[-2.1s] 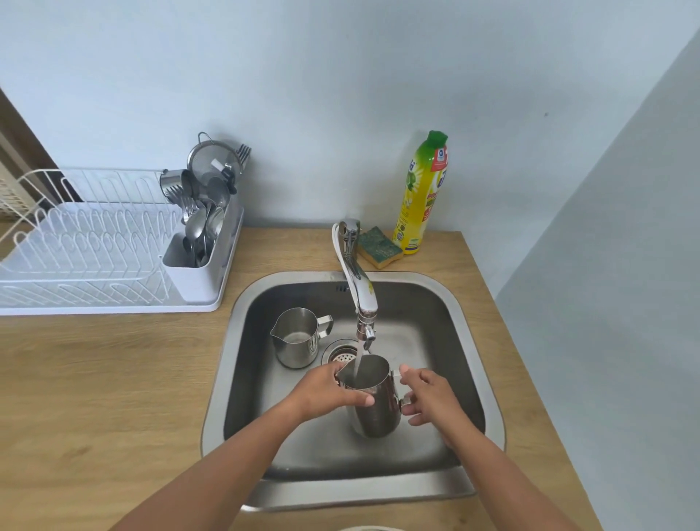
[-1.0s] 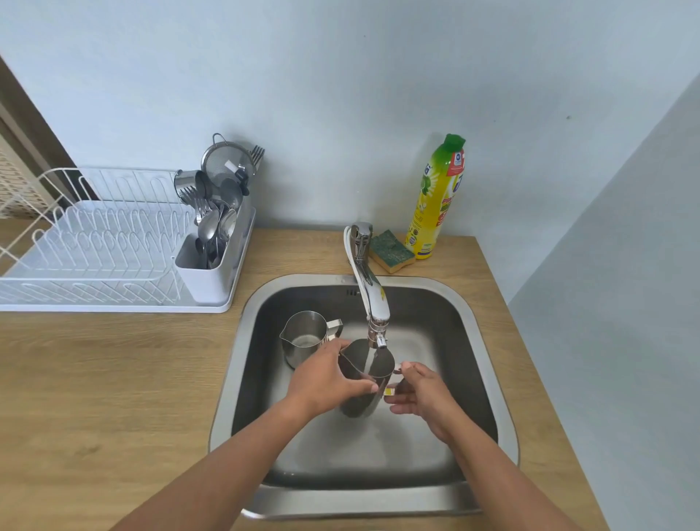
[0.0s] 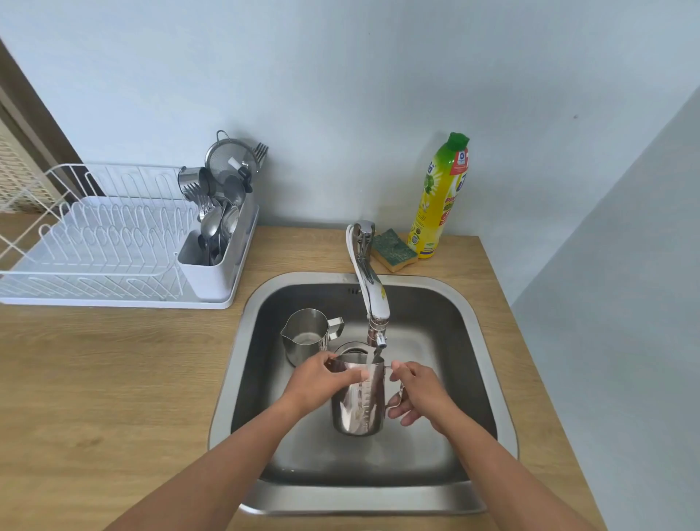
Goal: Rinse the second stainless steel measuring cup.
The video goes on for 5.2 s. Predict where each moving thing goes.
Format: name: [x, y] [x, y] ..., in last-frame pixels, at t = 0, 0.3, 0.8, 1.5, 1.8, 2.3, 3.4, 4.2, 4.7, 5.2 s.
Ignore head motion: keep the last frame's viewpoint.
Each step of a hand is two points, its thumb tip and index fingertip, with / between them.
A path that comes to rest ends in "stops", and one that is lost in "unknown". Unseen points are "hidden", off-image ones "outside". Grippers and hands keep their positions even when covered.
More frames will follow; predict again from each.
large stainless steel measuring cup: [359, 396] [358, 402] [365, 398] [386, 366] [374, 357] [354, 369] [357, 389] [357, 400] [380, 406] [386, 371]
left hand: [369, 375]/[347, 366] [357, 361]/[348, 386] [359, 373]/[352, 383] [383, 395]/[377, 347] [375, 379]/[370, 327] [358, 399]/[346, 343] [359, 373]/[341, 353] [354, 360]/[349, 388] [363, 399]/[358, 377] [380, 399]/[373, 349]
right hand: [394, 362]/[391, 381] [390, 369]/[392, 395] [394, 363]/[395, 383] [422, 361]/[419, 367] [402, 357]/[400, 363] [390, 362]/[388, 369] [391, 355]/[388, 374] [392, 369]/[393, 395] [402, 363]/[410, 388] [419, 365]/[417, 371]

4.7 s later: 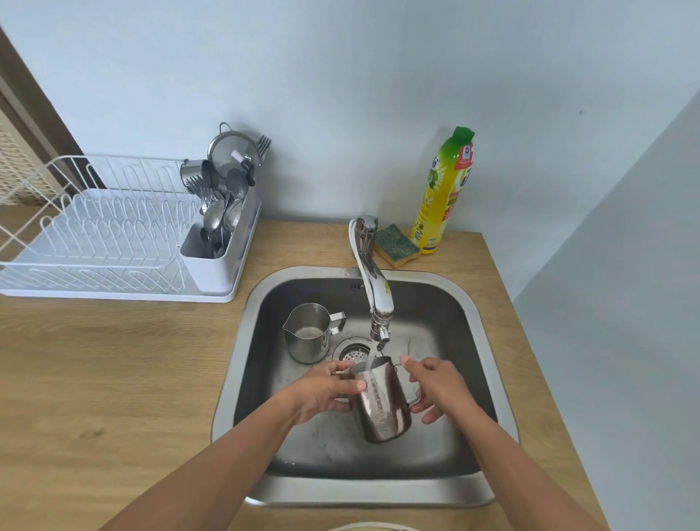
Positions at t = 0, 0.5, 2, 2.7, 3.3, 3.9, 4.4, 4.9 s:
large stainless steel measuring cup: [381, 400] [386, 365] [354, 392] [350, 397] [360, 390] [377, 389] [379, 350] [356, 348]
left hand: [364, 393]/[358, 372] [380, 393]/[373, 343] [361, 386]/[343, 356] [352, 377]/[330, 355] [354, 349]/[353, 374] [366, 408]/[357, 364] [377, 378]/[371, 326] [358, 376]/[345, 321]
right hand: [402, 357]/[410, 382] [420, 359]/[417, 365] [389, 357]/[385, 370] [386, 361]/[386, 382] [392, 354]/[392, 377] [401, 361]/[406, 370] [417, 354]/[413, 356] [386, 351]/[381, 350]

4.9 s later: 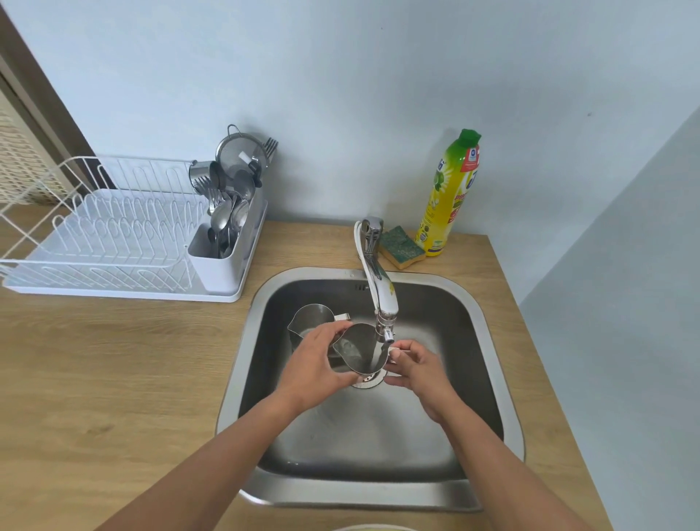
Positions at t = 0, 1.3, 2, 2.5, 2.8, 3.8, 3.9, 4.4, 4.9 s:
large stainless steel measuring cup: [362, 349] [372, 349] [368, 378] [370, 371] [369, 381] [367, 385] [366, 387] [371, 385] [375, 382]
left hand: [364, 377]/[351, 322] [373, 374]/[366, 324] [375, 378]/[356, 344] [376, 374]/[360, 339] [375, 381]/[360, 346] [367, 354]/[368, 372] [371, 356]/[369, 372] [348, 300]/[342, 284] [353, 244]/[377, 214]
right hand: [393, 353]/[387, 352] [413, 349]/[412, 347] [406, 349]/[404, 355] [410, 350]/[409, 355] [407, 359]/[405, 363] [398, 357]/[394, 373] [398, 360]/[394, 376] [405, 366]/[403, 382] [408, 363]/[406, 379]

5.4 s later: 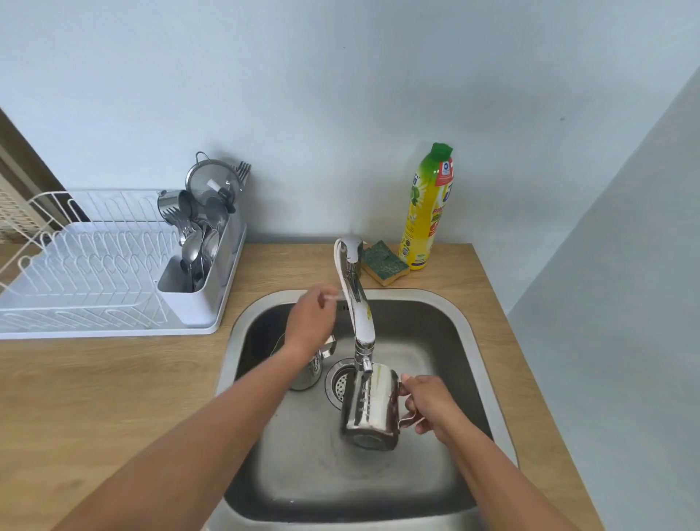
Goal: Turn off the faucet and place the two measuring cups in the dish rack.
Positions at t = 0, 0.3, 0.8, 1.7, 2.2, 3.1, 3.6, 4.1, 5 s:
large stainless steel measuring cup: [372, 406] [397, 396] [412, 394] [401, 404] [394, 428] [412, 460] [350, 512] [114, 427] [72, 233]
small stainless steel measuring cup: [303, 370] [303, 370] [299, 359] [273, 419] [238, 436] [209, 530] outside outside outside
left hand: [329, 302]/[337, 293] [348, 370]/[339, 349] [336, 357]/[344, 362] [289, 409]/[279, 424] [247, 443]/[243, 447] [259, 428]/[252, 451] [182, 463]/[197, 503] outside outside
right hand: [407, 379]/[402, 397] [413, 368]/[416, 380] [427, 373]/[425, 390] [377, 429]/[388, 442] [386, 487]/[376, 467] [399, 468]/[397, 486] [420, 517]/outside [169, 427]/[145, 446] [75, 273]/[81, 273]

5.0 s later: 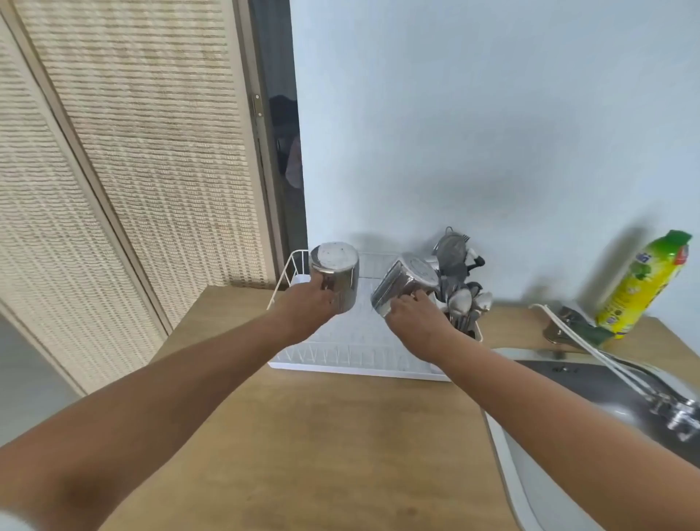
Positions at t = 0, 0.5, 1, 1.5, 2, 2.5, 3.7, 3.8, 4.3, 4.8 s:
large stainless steel measuring cup: [404, 285] [390, 297] [384, 302] [378, 308] stops
small stainless steel measuring cup: [334, 276] [339, 283] [343, 289] [336, 295] [336, 306] [336, 268] [341, 275] [339, 269] [336, 280] [335, 289]
left hand: [312, 303]/[320, 303] [319, 314]/[321, 318] [317, 308]/[325, 312] [321, 315]/[324, 306] [323, 326]/[311, 309] [330, 296]/[313, 275] [340, 299]/[322, 278] [338, 294]/[319, 272] [338, 306]/[317, 284] [336, 311]/[318, 292]
right hand: [409, 317]/[399, 317] [396, 328]/[390, 331] [392, 331]/[387, 337] [372, 313]/[392, 281] [375, 314]/[391, 288] [375, 314]/[389, 294] stops

